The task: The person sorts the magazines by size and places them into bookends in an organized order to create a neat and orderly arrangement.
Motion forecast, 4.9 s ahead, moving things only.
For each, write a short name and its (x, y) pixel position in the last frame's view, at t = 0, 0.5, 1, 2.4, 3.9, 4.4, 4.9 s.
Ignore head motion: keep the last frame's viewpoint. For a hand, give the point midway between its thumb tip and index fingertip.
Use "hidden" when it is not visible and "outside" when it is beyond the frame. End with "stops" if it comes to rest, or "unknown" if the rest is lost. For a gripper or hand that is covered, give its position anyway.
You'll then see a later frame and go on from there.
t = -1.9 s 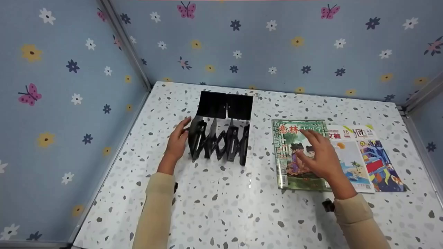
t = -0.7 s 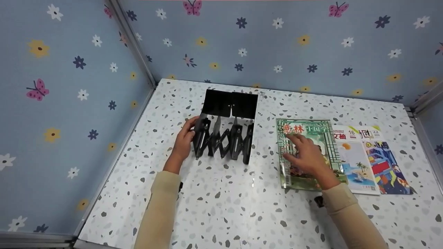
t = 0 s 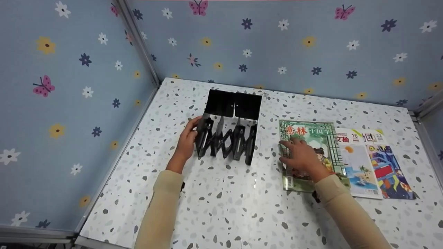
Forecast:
right hand: (275, 146) (274, 146) (274, 146) (277, 160) (276, 173) stops

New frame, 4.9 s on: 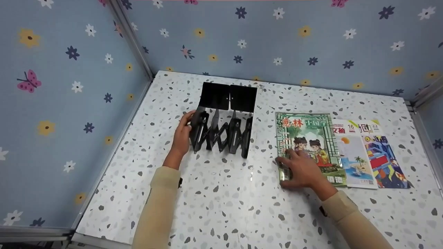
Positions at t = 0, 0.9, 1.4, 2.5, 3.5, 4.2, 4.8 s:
green illustrated magazine: (307, 148) (308, 147) (309, 147) (311, 147) (314, 147) stops
right hand: (272, 167) (275, 164) (276, 164) (283, 155) (282, 147) (283, 145) (289, 146)

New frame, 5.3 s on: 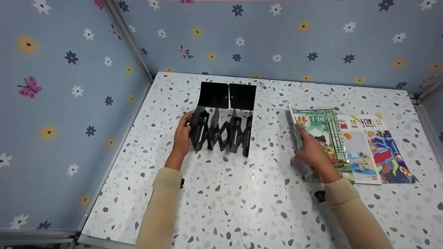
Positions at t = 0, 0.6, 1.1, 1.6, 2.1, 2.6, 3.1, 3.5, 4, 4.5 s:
green illustrated magazine: (319, 143) (317, 144) (319, 143) (319, 143) (322, 142) (320, 135) (316, 130) (319, 124) (323, 115) (321, 109)
right hand: (292, 134) (288, 132) (288, 130) (290, 130) (299, 128) (306, 125) (312, 121) (318, 118) (324, 114) (325, 111)

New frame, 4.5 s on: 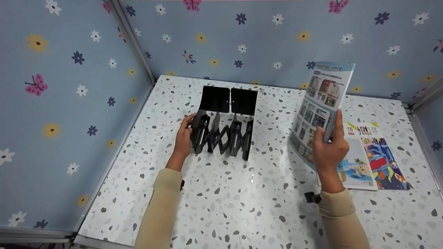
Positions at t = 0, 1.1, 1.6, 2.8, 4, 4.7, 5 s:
green illustrated magazine: (320, 115) (314, 101) (304, 84) (283, 73) (234, 79) (228, 86) (225, 92)
right hand: (324, 117) (317, 111) (309, 100) (286, 90) (236, 91) (226, 97) (224, 100)

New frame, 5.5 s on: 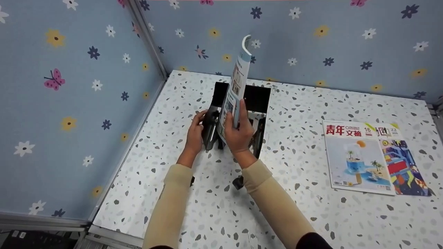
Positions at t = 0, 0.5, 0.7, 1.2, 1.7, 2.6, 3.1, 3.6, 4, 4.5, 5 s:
green illustrated magazine: (234, 95) (230, 100) (230, 100) (230, 102) (225, 104) (226, 105) (226, 108) (230, 107) (232, 102) stops
right hand: (230, 106) (226, 112) (226, 115) (225, 120) (225, 123) (224, 118) (225, 115) (223, 113) (223, 110) (218, 113) (219, 117)

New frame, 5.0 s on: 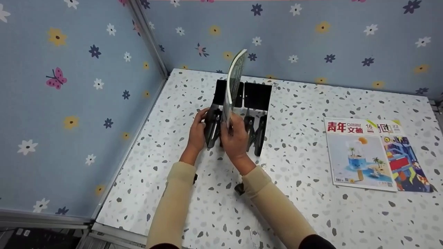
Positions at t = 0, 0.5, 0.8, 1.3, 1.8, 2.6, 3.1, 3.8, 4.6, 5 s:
right hand: (221, 115) (221, 116) (219, 117) (223, 118) (230, 115) (244, 112) (257, 111) (276, 112) (297, 113) (304, 116)

